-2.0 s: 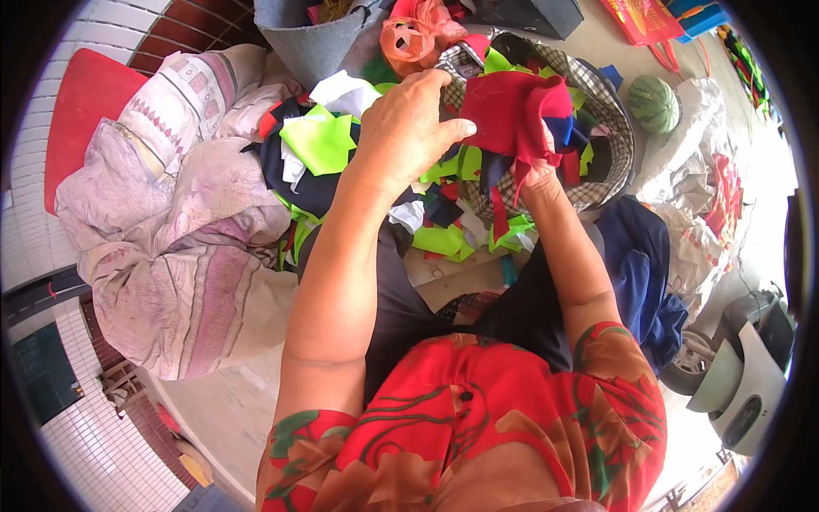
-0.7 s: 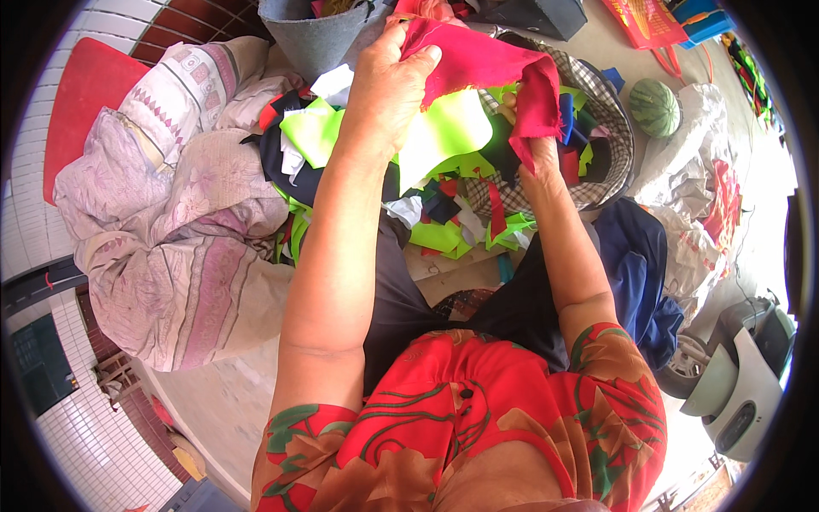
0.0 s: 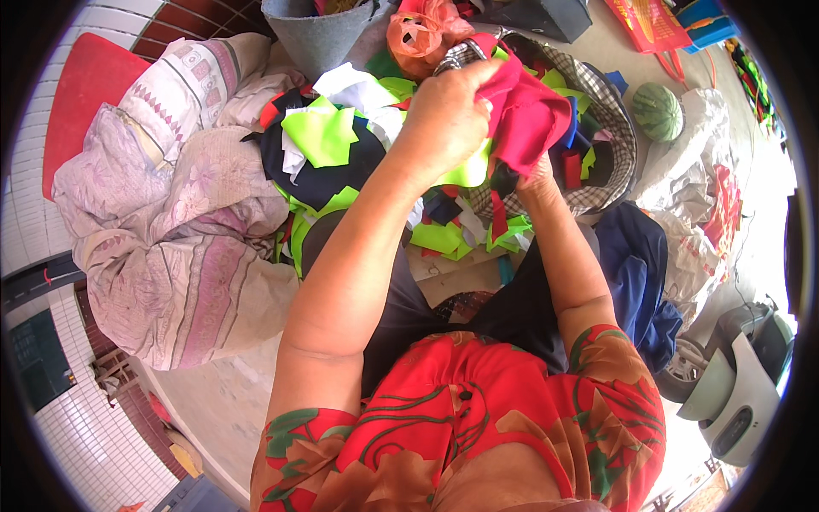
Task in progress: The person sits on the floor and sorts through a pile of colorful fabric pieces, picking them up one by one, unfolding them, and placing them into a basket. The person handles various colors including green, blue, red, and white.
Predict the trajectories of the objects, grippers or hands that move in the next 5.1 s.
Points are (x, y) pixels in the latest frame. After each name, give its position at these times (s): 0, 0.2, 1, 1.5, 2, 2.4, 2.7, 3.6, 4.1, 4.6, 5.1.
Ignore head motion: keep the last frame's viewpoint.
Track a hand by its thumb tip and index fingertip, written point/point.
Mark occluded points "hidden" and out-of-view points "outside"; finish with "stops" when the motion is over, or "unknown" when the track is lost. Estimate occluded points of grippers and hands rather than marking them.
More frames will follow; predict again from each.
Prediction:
crimson fabric piece: (525, 115) (525, 123) (554, 76) (528, 90) stops
folded neon green fabric piece: (320, 133) (320, 133) (320, 133) (320, 133) (320, 133) (320, 133) (330, 128) (356, 150) (377, 150) (535, 134) (608, 122)
narrow red fabric strip: (498, 214) (498, 214) (498, 214) (494, 213) (433, 169) (379, 134) stops
left hand: (486, 103)/(496, 65) (495, 123)/(509, 85) (465, 54)/(457, 49) (437, 50)/(427, 49) (525, 139)/(509, 133) (519, 133)/(509, 129) (526, 128)/(515, 126) (523, 128)/(510, 119) (519, 124)/(518, 118) (458, 55)/(450, 44) (445, 52)/(438, 49)
right hand: (530, 100)/(503, 83) (528, 104)/(498, 86) (580, 103)/(586, 89) (505, 220)/(495, 200) (439, 187)/(440, 187) (347, 169)/(343, 127) (374, 125)/(366, 114) (362, 136)/(364, 118) (397, 136)/(393, 130) (557, 124)/(550, 101) (605, 126)/(608, 107)

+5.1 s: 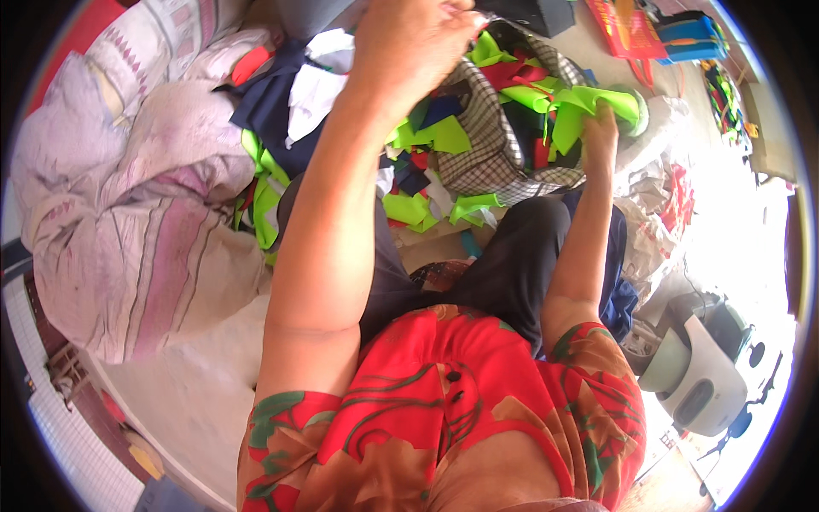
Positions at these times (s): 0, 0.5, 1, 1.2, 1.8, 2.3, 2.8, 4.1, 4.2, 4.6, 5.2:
folded neon green fabric piece: (586, 111) hidden hidden hidden (544, 104) stops
white fabric piece: (311, 100) (311, 100) (427, 78) (513, 115) (486, 127) (489, 131) (493, 148) (479, 131) (482, 127) (506, 129) (493, 169)
navy fabric piece: (271, 113) (271, 113) (271, 113) (271, 113) (308, 113) (315, 76) (476, 117) (443, 129) (443, 122) (467, 121) (539, 102)
navy fabric piece: hidden hidden hidden hidden hidden hidden (326, 82) (320, 110) (319, 100) (300, 65) (542, 122)
left hand: (486, 20)/(473, 17) (511, 104)/(504, 92) (496, 82)/(487, 77) (461, 55)/(447, 43) (273, 114)/(244, 108) (287, 51)/(273, 55) (450, 116)/(463, 85) (304, 122)/(297, 113) (296, 116)/(286, 111) (281, 57)/(274, 52) (508, 123)/(512, 109)
right hand: (582, 115)/(587, 99) (376, 111)/(372, 77) (464, 60)/(442, 58) (536, 105)/(511, 93) (498, 118)/(497, 101) (488, 112)/(483, 92) (493, 121)/(480, 99) (470, 112)/(464, 106) (478, 111)/(469, 104) (492, 119)/(476, 84) (461, 134)/(450, 112)

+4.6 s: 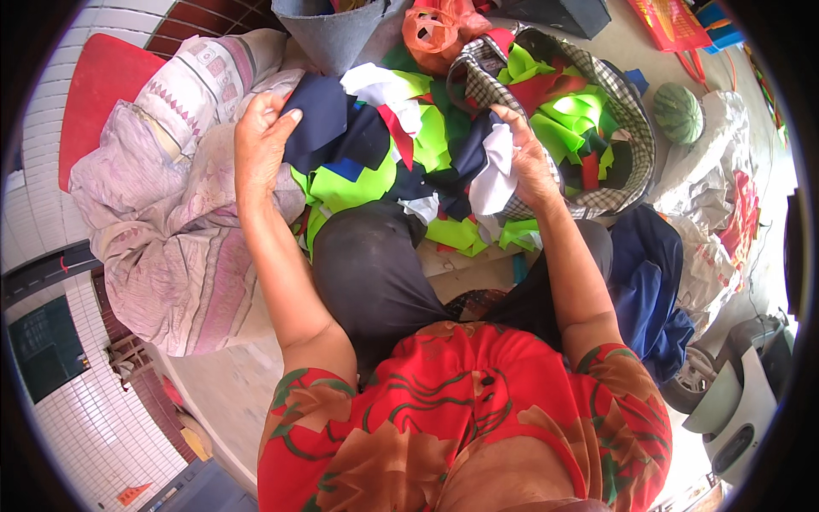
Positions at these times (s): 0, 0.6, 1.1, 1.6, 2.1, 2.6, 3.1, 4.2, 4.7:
white fabric piece: (494, 170) (484, 204) (579, 142) (556, 132) stops
navy fabric piece: (466, 160) (543, 127) (599, 106) (566, 99) stops
navy fabric piece: (317, 115) (539, 149) (657, 143) (589, 121) stops
left hand: (299, 111)/(292, 106) (515, 155)/(519, 139) (520, 189)/(497, 182) (523, 200)/(507, 187) (528, 185)/(521, 177) (517, 186)/(518, 182) (242, 67)/(270, 27) unknown
right hand: (509, 148)/(495, 109) (485, 164)/(476, 140) (654, 125)/(633, 98) (570, 144)/(578, 110) (422, 251)/outside (565, 429)/outside unknown

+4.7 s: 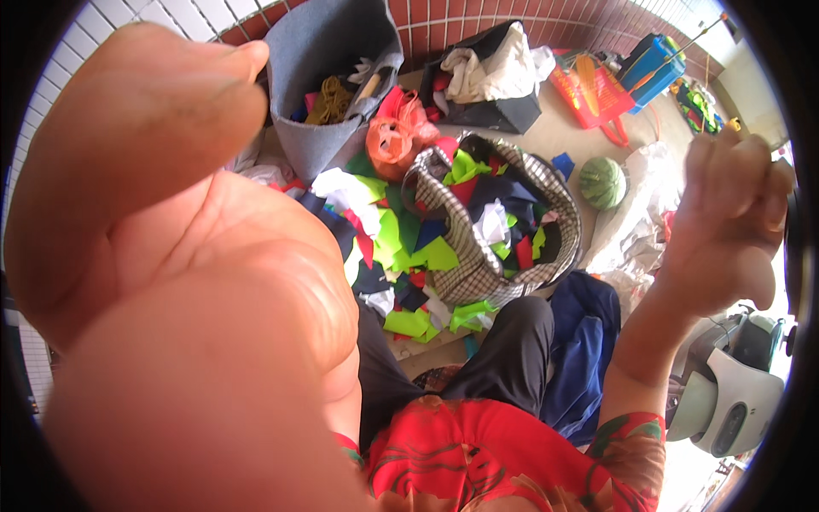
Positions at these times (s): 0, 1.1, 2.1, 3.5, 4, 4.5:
right hand: (757, 315)/(752, 205) (576, 278)/(595, 260) (599, 269)/(597, 272) (555, 305)/(543, 297) (540, 312)/(532, 309) (528, 308)/(522, 309)

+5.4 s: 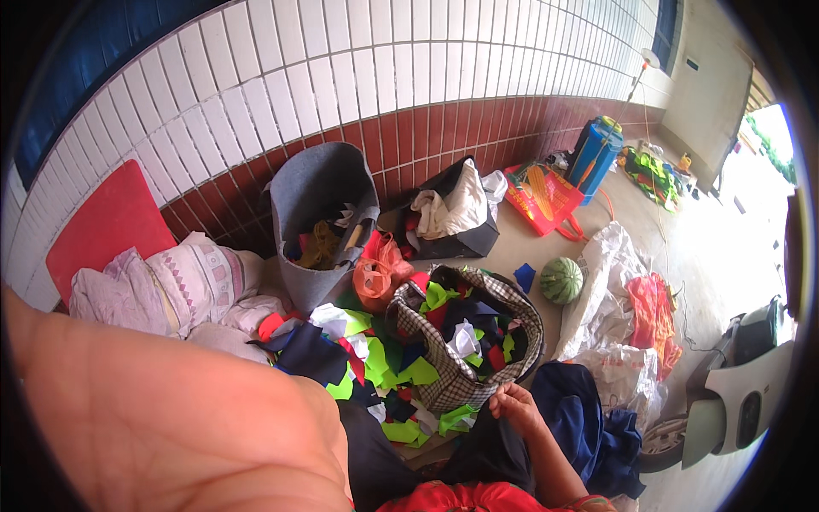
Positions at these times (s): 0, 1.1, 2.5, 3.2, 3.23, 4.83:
navy fabric panel: (312, 355) (312, 355) (426, 294) (483, 345) (485, 346) (463, 368)
left hand: (429, 364)/(422, 296) (409, 317)/(399, 307) (406, 324)/(395, 312) (457, 332)/(472, 337) (457, 335)/(470, 335) (457, 360)/(469, 342)
right hand: (502, 385)/(498, 387) (442, 376)/(442, 378) (447, 295)/(426, 290) (518, 322)/(497, 310) (521, 324)/(499, 312) (461, 373)/(461, 359)

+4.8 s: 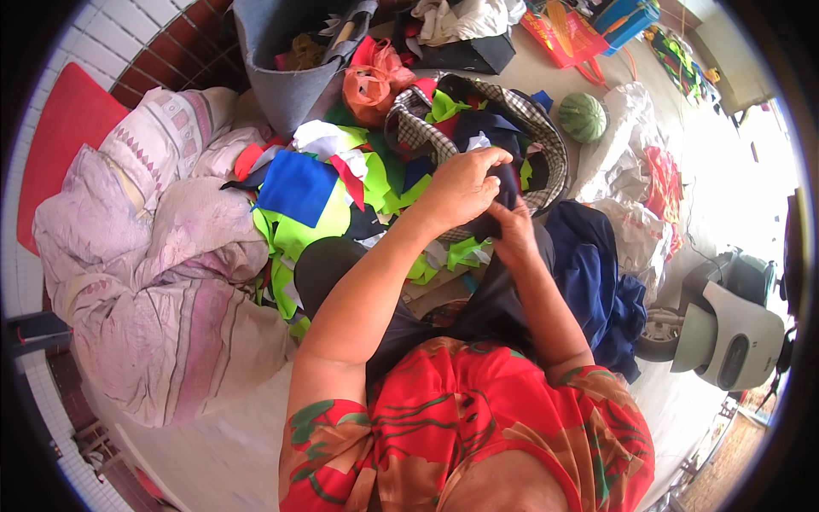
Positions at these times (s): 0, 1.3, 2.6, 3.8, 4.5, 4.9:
blue and neon green fabric pieces: (297, 188) (290, 186) (310, 224) (442, 71) (396, 121) (400, 125)
left hand: (493, 181)/(508, 159) (499, 159)/(498, 145) (490, 151)/(486, 145) (453, 116)/(453, 108) (349, 82)/(392, 62) (367, 86)/(411, 71)
right hand: (490, 199)/(490, 183) (324, 200)/(299, 192) (333, 199)/(321, 189) (471, 70)/(473, 57) (470, 176)/(453, 163) (483, 159)/(464, 125)

